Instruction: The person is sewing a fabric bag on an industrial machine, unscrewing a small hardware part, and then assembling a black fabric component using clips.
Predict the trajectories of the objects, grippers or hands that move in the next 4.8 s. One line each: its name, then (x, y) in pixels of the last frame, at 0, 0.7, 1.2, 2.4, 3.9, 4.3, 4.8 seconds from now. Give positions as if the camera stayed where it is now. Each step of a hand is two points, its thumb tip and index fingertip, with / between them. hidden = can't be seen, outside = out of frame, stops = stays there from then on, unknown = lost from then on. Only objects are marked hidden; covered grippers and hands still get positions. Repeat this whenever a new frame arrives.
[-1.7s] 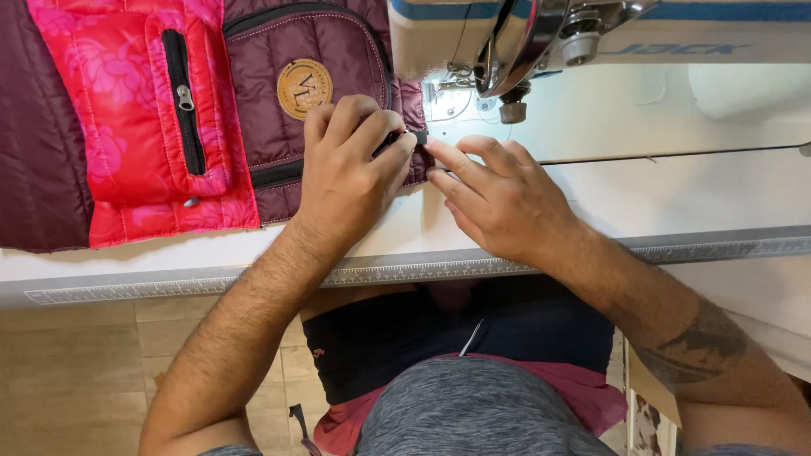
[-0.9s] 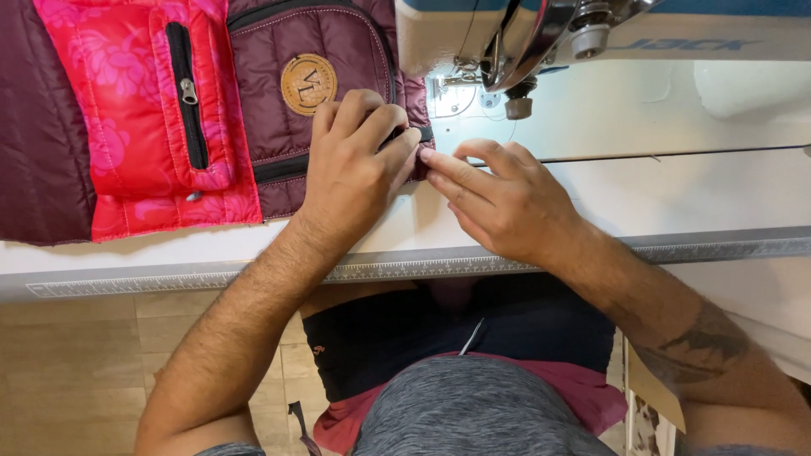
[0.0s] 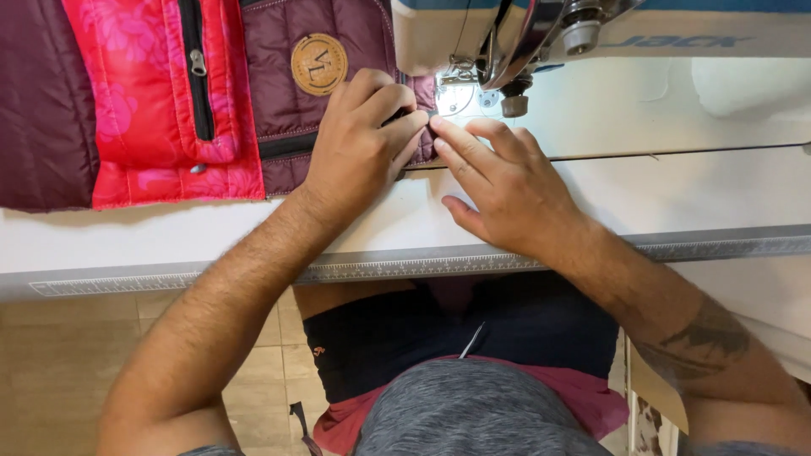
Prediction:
maroon and pink quilted bag panel: (196, 95) (203, 114) stops
left hand: (426, 125)/(418, 120) (426, 126)/(416, 118) (426, 123)/(418, 119) (430, 129)/(416, 124) (424, 127)/(400, 135) (433, 128)/(411, 130) (433, 132)/(413, 126)
right hand: (446, 194)/(437, 140) (446, 215)/(440, 147) stops

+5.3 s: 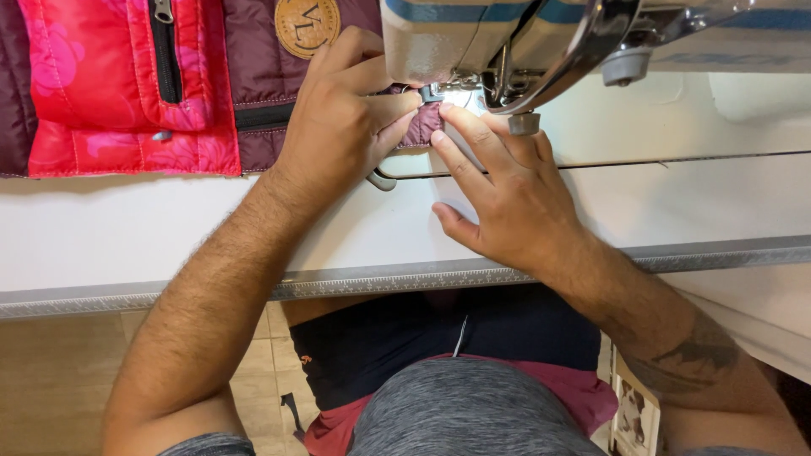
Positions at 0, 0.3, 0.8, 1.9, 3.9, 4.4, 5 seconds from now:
maroon and pink quilted bag panel: (171, 76) (173, 71) (169, 71) stops
left hand: (431, 112)/(411, 105) (390, 90)/(385, 98) (415, 101)/(392, 117) (405, 103)/(400, 86) (412, 97)/(402, 90) (415, 96)/(416, 85) (415, 102)/(416, 94)
right hand: (438, 202)/(437, 137) (437, 204)/(437, 138) (438, 202)/(438, 138) (437, 203)/(437, 139) (735, 260)/(743, 241) (572, 207)/(575, 186) (478, 151)/(504, 137)

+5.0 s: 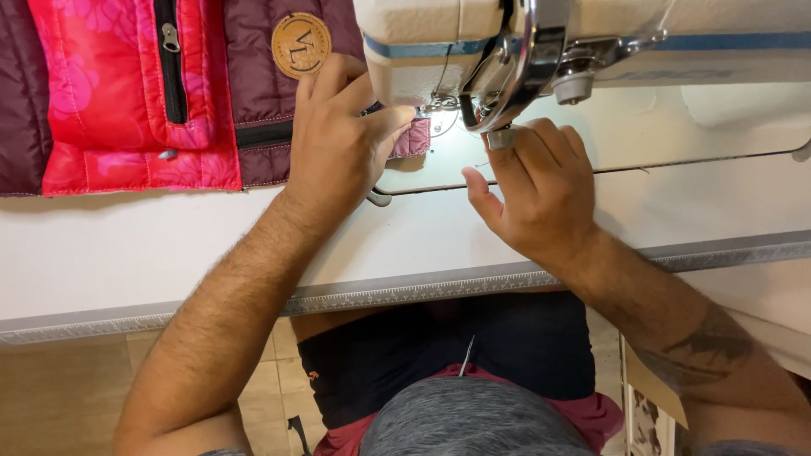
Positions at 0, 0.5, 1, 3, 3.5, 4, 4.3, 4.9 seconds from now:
maroon and pink quilted bag panel: (175, 89) (173, 92) (174, 93) (120, 61) (115, 183) (52, 246) (59, 278) (116, 294)
black webbing tab with metal ring: (419, 111) (417, 111) (418, 110) hidden (376, 148) (300, 224) hidden hidden
metal thread snips: hidden hidden hidden hidden hidden hidden (567, 83) (572, 159)
left hand: (408, 117)/(408, 109) (413, 114)/(411, 104) (412, 115)/(411, 107) (386, 129)/(381, 34) (356, 175)/(346, 101) (301, 227)/(288, 156) (339, 181)/(377, 129) (390, 177)/(397, 136)

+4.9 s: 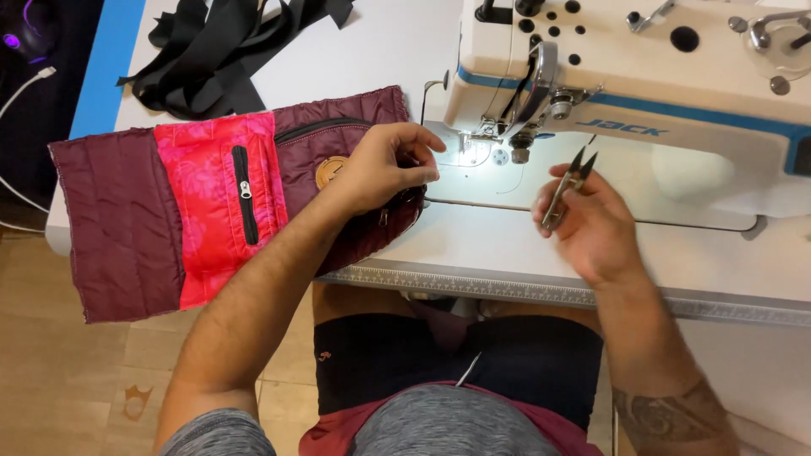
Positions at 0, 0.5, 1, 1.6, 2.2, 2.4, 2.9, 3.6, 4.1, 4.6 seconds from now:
maroon and pink quilted bag panel: (234, 203) (234, 203) (235, 201) (237, 202) (253, 196) (251, 193) (216, 216) (216, 216) (285, 258) (314, 200)
black webbing tab with metal ring: hidden hidden (407, 189) (415, 195) (405, 194) (401, 194) (388, 193) stops
metal thread snips: (568, 190) (447, 196) (465, 198) (509, 213) (463, 240) (444, 236) (542, 181) (541, 197) (542, 195) (549, 195)
left hand: (433, 177)/(444, 150) (436, 175)/(443, 150) (437, 177)/(440, 154) (406, 168)/(429, 167) (399, 212)/(395, 225) (393, 211)/(385, 229) (331, 155)/(344, 132) (301, 95)/(273, 78) (241, 227)/(226, 210) (253, 155)/(243, 152)
right hand: (566, 193)/(551, 172) (449, 194)/(459, 206) (452, 191)/(466, 206) (494, 212)/(510, 221) (456, 237)/(457, 247) (437, 230)/(438, 241) (534, 185)/(546, 170) (536, 207)/(557, 188) (534, 200)/(552, 184) (547, 236)/(560, 213)

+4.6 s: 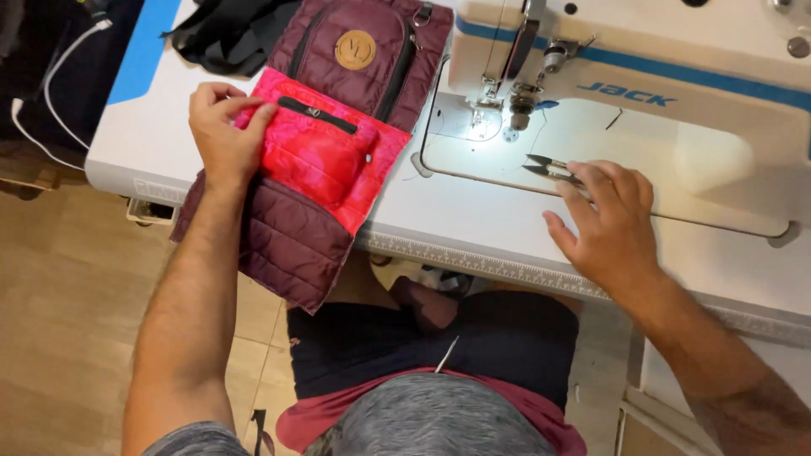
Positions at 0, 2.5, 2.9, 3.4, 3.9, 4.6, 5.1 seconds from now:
maroon and pink quilted bag panel: (317, 146) (384, 99) stops
left hand: (270, 102)/(261, 99) outside outside outside outside outside outside
right hand: (547, 211)/(561, 187) (54, 345)/(41, 346) outside outside outside outside outside

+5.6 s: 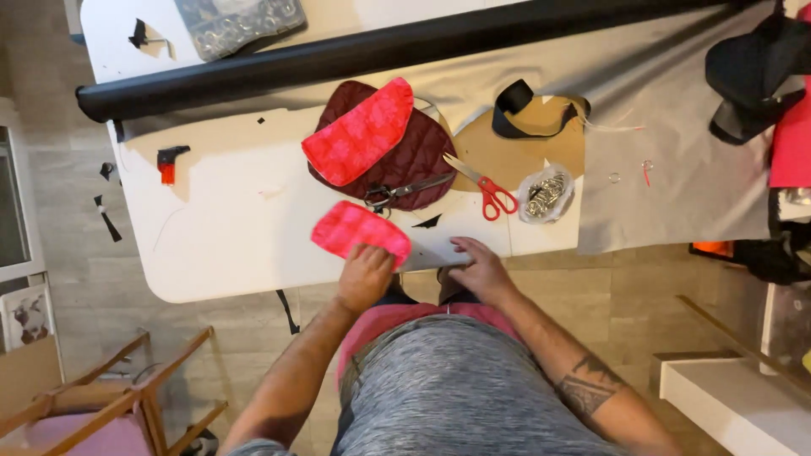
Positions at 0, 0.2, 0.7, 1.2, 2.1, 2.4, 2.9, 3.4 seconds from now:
red quilted piece with black backing: (360, 233) (411, 257) (463, 264) (463, 250) (343, 303) (236, 358) (65, 393) outside
red quilted piece with black backing: (361, 133) (361, 133) (374, 127) (428, 225) (320, 300) (223, 353) (78, 386) outside
left hand: (394, 267)/(395, 259) (401, 259)/(400, 243) (345, 162)/(345, 162) (437, 277)/(431, 232) (332, 314)/(323, 313) (220, 375)/(210, 373) (40, 423)/(29, 415) outside
right hand: (451, 274)/(451, 242) (403, 260)/(404, 254) (473, 257)/(478, 253) (459, 238)/(468, 234) (367, 244)/(371, 248) (236, 328)/(238, 326) (154, 329)/(161, 327) outside

